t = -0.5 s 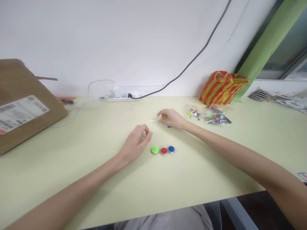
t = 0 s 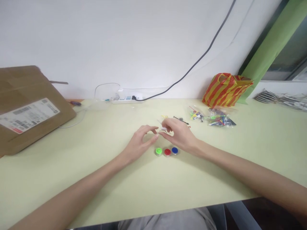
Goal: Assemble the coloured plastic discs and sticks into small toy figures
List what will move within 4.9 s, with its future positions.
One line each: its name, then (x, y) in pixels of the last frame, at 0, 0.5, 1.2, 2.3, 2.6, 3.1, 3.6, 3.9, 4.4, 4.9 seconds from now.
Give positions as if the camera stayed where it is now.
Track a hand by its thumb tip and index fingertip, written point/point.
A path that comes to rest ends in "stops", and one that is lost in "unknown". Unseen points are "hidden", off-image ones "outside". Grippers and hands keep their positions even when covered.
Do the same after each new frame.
white plastic disc: (164, 130) (162, 136) (161, 140) (163, 153) (165, 156) (153, 140) stops
white arrow stick: (163, 128) (157, 133) (158, 141) (170, 152) (172, 155) (175, 143) (177, 136) (178, 133) hidden hidden
left hand: (159, 136)/(160, 133) (166, 141)/(167, 141) (164, 142)/(164, 141) (165, 157)/(164, 160) (168, 161)/(169, 163) (154, 143)/(150, 145) stops
right hand: (161, 131)/(164, 130) (168, 140)/(161, 139) (166, 140)/(162, 142) (169, 157)/(171, 154) (172, 160)/(171, 157) (178, 129)/(179, 132) (182, 131)/(181, 133) (185, 130)/(183, 133) (184, 128)/(183, 130) (182, 127)/(178, 125)

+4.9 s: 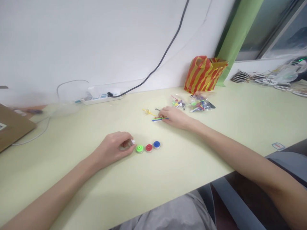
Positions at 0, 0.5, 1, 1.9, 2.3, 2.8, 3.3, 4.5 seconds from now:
white plastic disc: (133, 142) (133, 142) (134, 139) (141, 144) (143, 140) (164, 143) stops
black plastic disc: (162, 112) (162, 112) (162, 112) (162, 112) (162, 112) (162, 112) (162, 112) (140, 136)
black arrow stick: (158, 110) (158, 110) (158, 110) (158, 110) (158, 110) (158, 110) (158, 110) (141, 134)
left hand: (134, 145)/(130, 146) (133, 145)/(131, 146) (136, 143)/(134, 142) (140, 144)/(141, 147) (139, 142)/(141, 140) (149, 159)/(160, 145) (150, 160)/(164, 148) (140, 142)/(140, 135)
right hand: (163, 119)/(160, 119) (165, 119)/(161, 121) (154, 124)/(152, 126) (141, 141)/(145, 145) (145, 141)/(148, 140) (165, 143)/(167, 143) (165, 112)/(163, 113) (143, 139)/(140, 127)

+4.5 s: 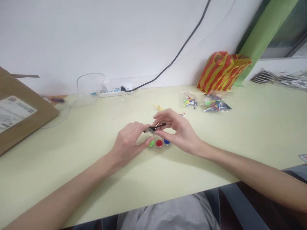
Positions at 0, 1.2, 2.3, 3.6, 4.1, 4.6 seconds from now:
black plastic disc: (152, 130) hidden (148, 140) (148, 141) (149, 138) (148, 138)
black arrow stick: (155, 128) (164, 150) (175, 121) (179, 108) stops
blue arrow stick: (173, 117) (173, 117) (173, 117) (174, 108) (172, 108) (174, 110)
green arrow stick: (173, 115) (173, 115) (173, 115) hidden (176, 107) hidden
left hand: (151, 136)/(152, 129) (151, 149)/(154, 156) (146, 141)/(151, 140) (147, 142)/(152, 141) (147, 139)/(153, 138) (147, 138)/(152, 136)
right hand: (156, 133)/(154, 121) (156, 151)/(162, 148) (177, 120)/(178, 123) (182, 110)/(182, 112) (178, 111)/(174, 108) (179, 106)/(177, 105)

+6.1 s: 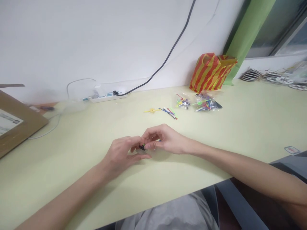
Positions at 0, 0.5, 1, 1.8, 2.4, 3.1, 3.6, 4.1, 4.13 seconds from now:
black plastic disc: (142, 147) (179, 134) (174, 139) stops
yellow plastic disc: (152, 111) (152, 111) (152, 111) (141, 118) (141, 124) (141, 133) (135, 140) (141, 149) (141, 150)
yellow arrow stick: (152, 111) (152, 111) (152, 111) (139, 112) (135, 122) (139, 130) (139, 139) hidden hidden
left hand: (150, 155)/(145, 146) (147, 147)/(144, 142) (149, 151)/(147, 143) (135, 132)/(137, 134) (144, 137)/(145, 134) (144, 142)/(146, 133) (143, 138)/(144, 135) (138, 145)/(145, 143) (138, 146)/(146, 143)
right hand: (144, 150)/(142, 148) (179, 133)/(179, 135) (172, 128)/(174, 128) (142, 121)/(142, 120) (142, 142)/(129, 123) (144, 138)/(136, 131) (144, 139)/(138, 140) (149, 139)/(142, 144) (149, 140)/(141, 145)

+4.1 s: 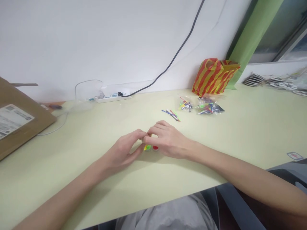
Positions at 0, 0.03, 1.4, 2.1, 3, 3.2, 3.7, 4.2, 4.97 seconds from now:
yellow plastic disc: (145, 148) (145, 148) (138, 139) (143, 144) (142, 144) (142, 143) (141, 138) (145, 144) (185, 134)
left hand: (142, 144)/(149, 142) (142, 145)/(150, 143) (139, 141)/(141, 141) (142, 144)/(146, 145) (141, 144)/(144, 144) (142, 143)/(145, 144) (144, 141)/(140, 137) (150, 149)/(146, 143) (145, 143)/(149, 132)
right hand: (153, 139)/(145, 143) (153, 139)/(145, 144) (160, 122)/(157, 124) (173, 109)/(169, 108) (170, 115)/(169, 109) (172, 114)/(167, 109) (151, 129)/(150, 128) (147, 144)/(153, 148) (186, 133)/(193, 135)

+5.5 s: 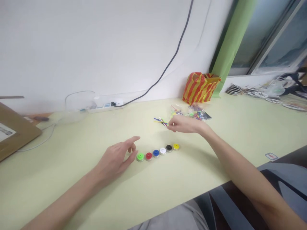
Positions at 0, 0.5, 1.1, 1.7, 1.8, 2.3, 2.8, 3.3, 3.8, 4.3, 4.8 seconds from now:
clear plastic bag: (177, 111) (175, 108) (174, 104) (140, 118) (139, 113) (152, 89) (73, 94) (97, 127) hidden hidden hidden
bunch of coloured disc-and-stick spinners: (177, 112) (175, 109) (173, 105) (132, 126) (129, 128) stops
black disc-and-stick spinner: hidden hidden hidden (147, 119) (142, 121) (139, 125) (139, 125) (139, 125) (139, 125) (140, 124) (141, 113)
left hand: (134, 150)/(140, 139) (131, 147)/(137, 137) (132, 146)/(137, 137) (130, 144)/(132, 132) (130, 145)/(132, 133) (130, 145)/(132, 134) (129, 146)/(135, 135) (129, 149)/(135, 139) (111, 137)/(110, 130) (111, 138)/(114, 130) (111, 135)/(107, 117)

